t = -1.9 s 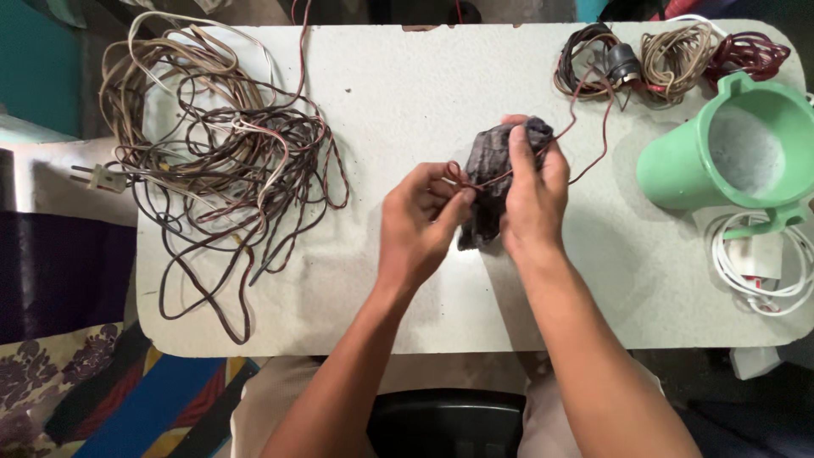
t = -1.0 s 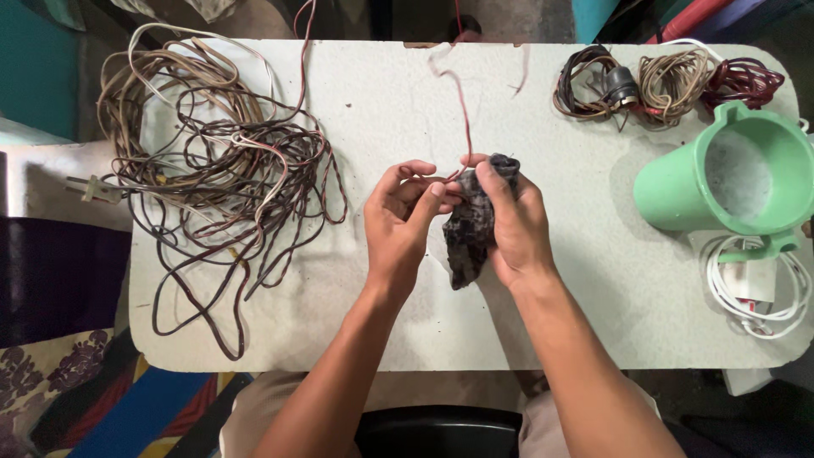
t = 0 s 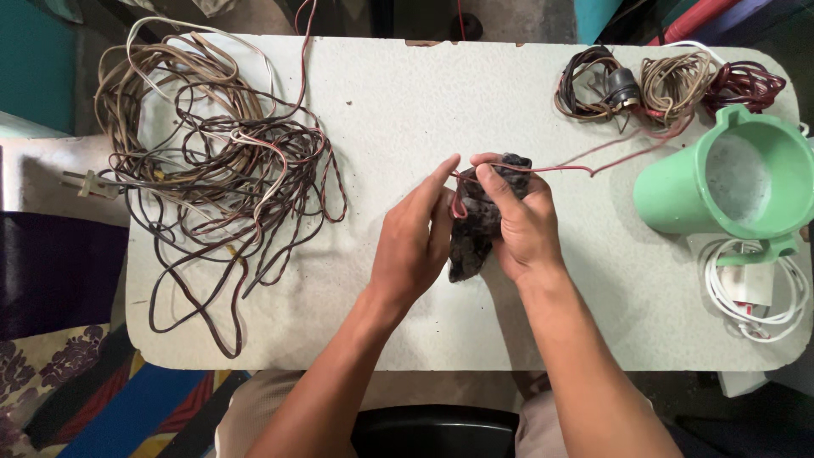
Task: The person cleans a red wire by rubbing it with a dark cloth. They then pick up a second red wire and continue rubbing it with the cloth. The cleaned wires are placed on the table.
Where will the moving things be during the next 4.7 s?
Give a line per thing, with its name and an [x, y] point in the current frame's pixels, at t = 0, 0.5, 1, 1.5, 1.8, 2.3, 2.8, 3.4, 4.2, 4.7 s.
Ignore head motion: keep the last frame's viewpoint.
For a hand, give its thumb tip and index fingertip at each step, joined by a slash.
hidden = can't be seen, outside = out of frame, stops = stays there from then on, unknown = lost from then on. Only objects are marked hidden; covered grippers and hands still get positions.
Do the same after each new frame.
dark grey cloth: [478, 214] [475, 213] [471, 206] [479, 204] [490, 198] [510, 190] [509, 188] [563, 171] [507, 175] [470, 204]
thin red wire: [588, 169] [577, 164] [502, 72] [501, 82] [511, 100] [569, 73] [552, 71] [601, 60] [502, 83] [478, 86]
left hand: [450, 201]/[458, 155] [445, 190]/[444, 183] [418, 178]/[428, 170] [451, 209]/[448, 176] [453, 214]/[447, 200] [428, 197]/[424, 223] [428, 197]/[426, 166] [446, 271]/[461, 263] [460, 211]/[467, 191] [445, 197]/[442, 172]
right hand: [483, 171]/[476, 164] [488, 168]/[485, 164] [490, 163]/[481, 162] [500, 157]/[494, 157] [510, 155]/[505, 155] [540, 145]/[538, 140] [531, 144]/[526, 142] [590, 125]/[585, 125] [539, 145]/[532, 126] [480, 189]/[475, 170]

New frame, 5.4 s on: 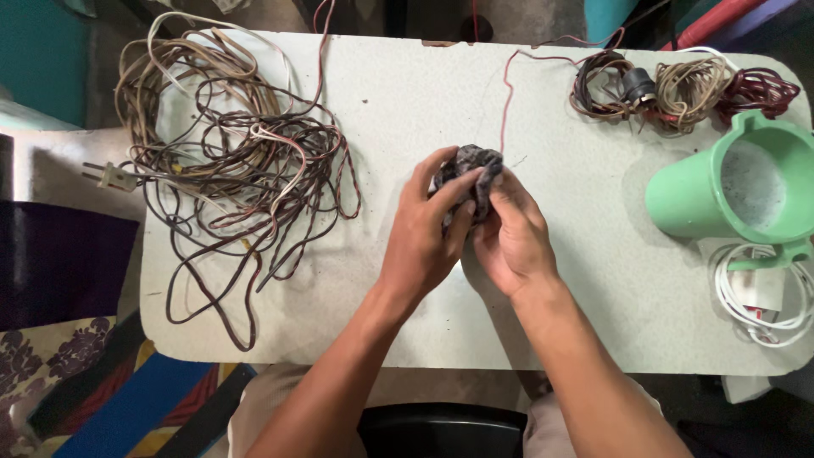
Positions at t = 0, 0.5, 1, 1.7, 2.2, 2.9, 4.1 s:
dark grey cloth: [468, 184] [495, 193] [477, 236] [467, 221] [457, 225] [495, 243] [442, 262]
thin red wire: [507, 84] [502, 83] [457, 99] [421, 120] [411, 121] [413, 121] [375, 83]
left hand: [470, 206]/[478, 170] [498, 214]/[490, 167] [433, 179]/[452, 175] [443, 186]/[452, 184] [441, 181]/[448, 180] [438, 181]/[447, 181] [388, 156]/[397, 147]
right hand: [496, 178]/[479, 162] [517, 166]/[497, 165] [481, 178]/[461, 190] [448, 200]/[457, 196] [445, 213]/[454, 210] [474, 233]/[478, 235] [424, 267]/[424, 258]

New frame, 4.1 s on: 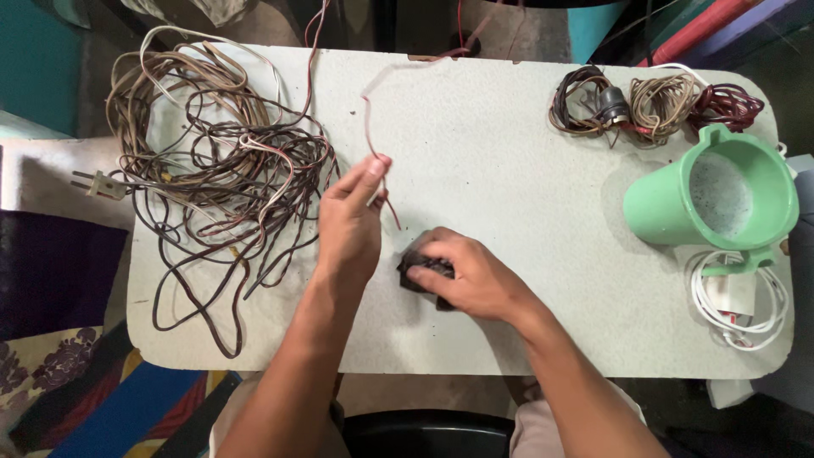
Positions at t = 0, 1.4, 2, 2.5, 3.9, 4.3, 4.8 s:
dark grey cloth: [430, 270] [446, 233] [435, 248] [421, 276] [450, 287] [453, 233] [428, 250]
thin red wire: [365, 97] [418, 104] [428, 106] [352, 89] [387, 106] [450, 112] [428, 115]
left hand: [377, 166]/[386, 158] [431, 183]/[442, 176] [437, 192]/[445, 186] [369, 158]/[374, 150] [390, 171]/[405, 167] [445, 192]/[456, 188] [436, 193]/[442, 186]
right hand: [412, 274]/[412, 266] [473, 192]/[453, 189] [449, 208]/[422, 205] [419, 261]/[432, 275] [441, 264]/[444, 276] [484, 195]/[460, 189] [439, 222]/[421, 223]

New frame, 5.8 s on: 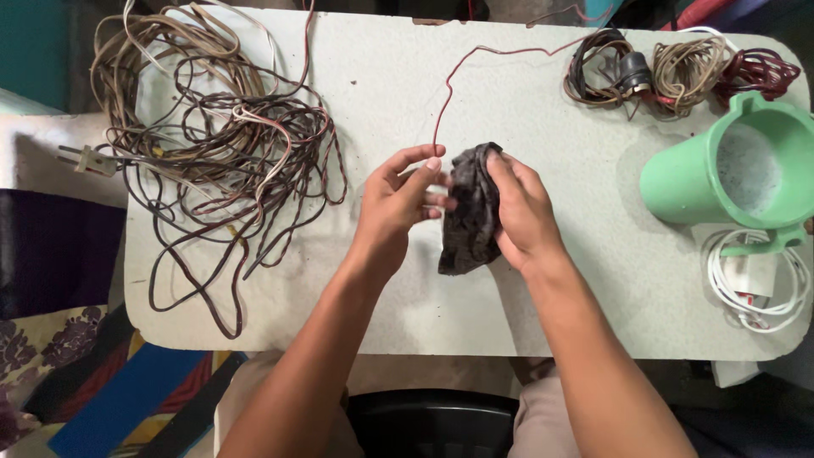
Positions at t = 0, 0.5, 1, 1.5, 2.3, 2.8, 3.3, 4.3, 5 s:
dark grey cloth: [472, 210] [460, 206] [481, 186] [484, 190] [492, 190] [519, 175] [456, 179] [459, 182] [463, 187]
thin red wire: [449, 83] [459, 93] [455, 94] [498, 81] [507, 62] [515, 52] [499, 55] [498, 49] [498, 62]
left hand: [433, 163]/[441, 155] [458, 186]/[451, 197] [462, 184]/[450, 192] [487, 228]/[472, 190] [449, 222]/[471, 213] [453, 196]/[466, 188] [443, 193]/[452, 191] [447, 194]/[449, 190] [462, 207]/[457, 212]
right hand: [492, 154]/[470, 165] [469, 169]/[467, 161] [519, 142]/[511, 141] [485, 162]/[473, 167] [496, 151]/[487, 160] [585, 137]/[552, 130] [489, 170]/[457, 175] [468, 181]/[453, 176] [478, 178]/[461, 180]

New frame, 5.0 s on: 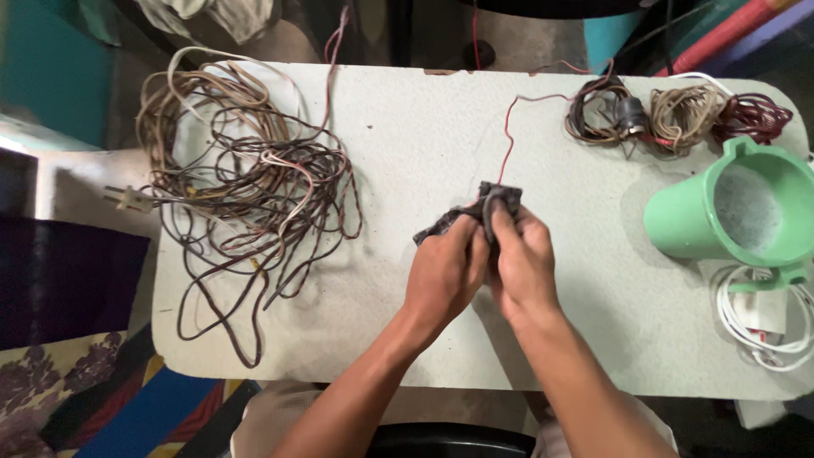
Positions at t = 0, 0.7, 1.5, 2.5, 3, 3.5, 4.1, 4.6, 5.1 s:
dark grey cloth: [483, 214] [477, 210] [492, 212] [511, 193] [465, 211] [475, 216] [483, 219] [496, 207] [495, 207]
thin red wire: [514, 102] [520, 102] [533, 101] [532, 105] [489, 112] [499, 122] [529, 127] [548, 124] [532, 129]
left hand: [483, 233]/[478, 237] [485, 241]/[475, 255] [497, 252]/[489, 261] [486, 241]/[479, 230] [459, 230]/[460, 219] [464, 223]/[463, 226] [474, 230]/[487, 237] [488, 245]/[496, 251] [493, 244]/[496, 244]
right hand: [497, 206]/[481, 208] [505, 187]/[489, 182] [529, 180]/[510, 181] [576, 191]/[514, 163] [481, 207]/[462, 204] [478, 207]/[466, 198] [496, 202]/[479, 201] [518, 187]/[504, 186] [522, 187]/[503, 190]

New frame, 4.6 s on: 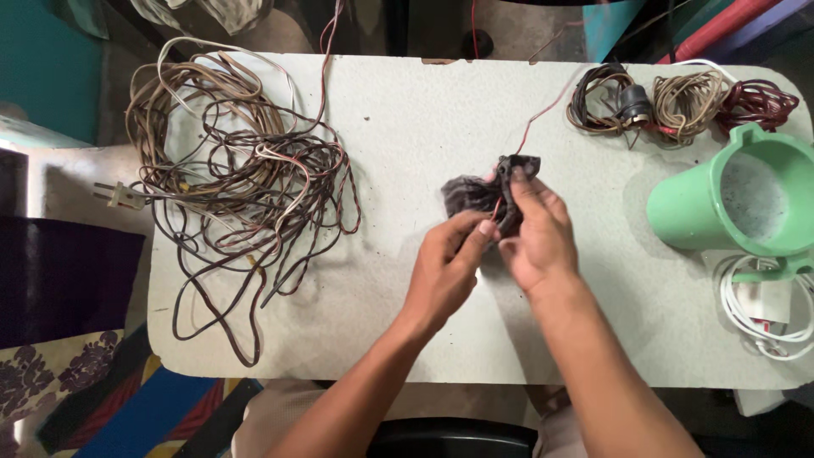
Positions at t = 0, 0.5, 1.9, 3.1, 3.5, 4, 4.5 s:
dark grey cloth: [493, 195] [493, 194] [488, 196] [481, 195] [472, 188] [494, 196] [481, 217]
thin red wire: [547, 108] [531, 114] [529, 110] [556, 117] [520, 94] [542, 115] [524, 111]
left hand: [485, 233]/[494, 240] [490, 233]/[494, 232] [495, 247]/[505, 232] [493, 246]/[501, 239] [476, 219]/[478, 230] [514, 273]/[508, 272] [495, 253]/[489, 263]
right hand: [516, 174]/[502, 173] [520, 174]/[501, 178] [523, 164]/[511, 165] [511, 168]/[498, 162] [489, 172]/[463, 175] [542, 161]/[530, 165] [515, 178]/[492, 179]

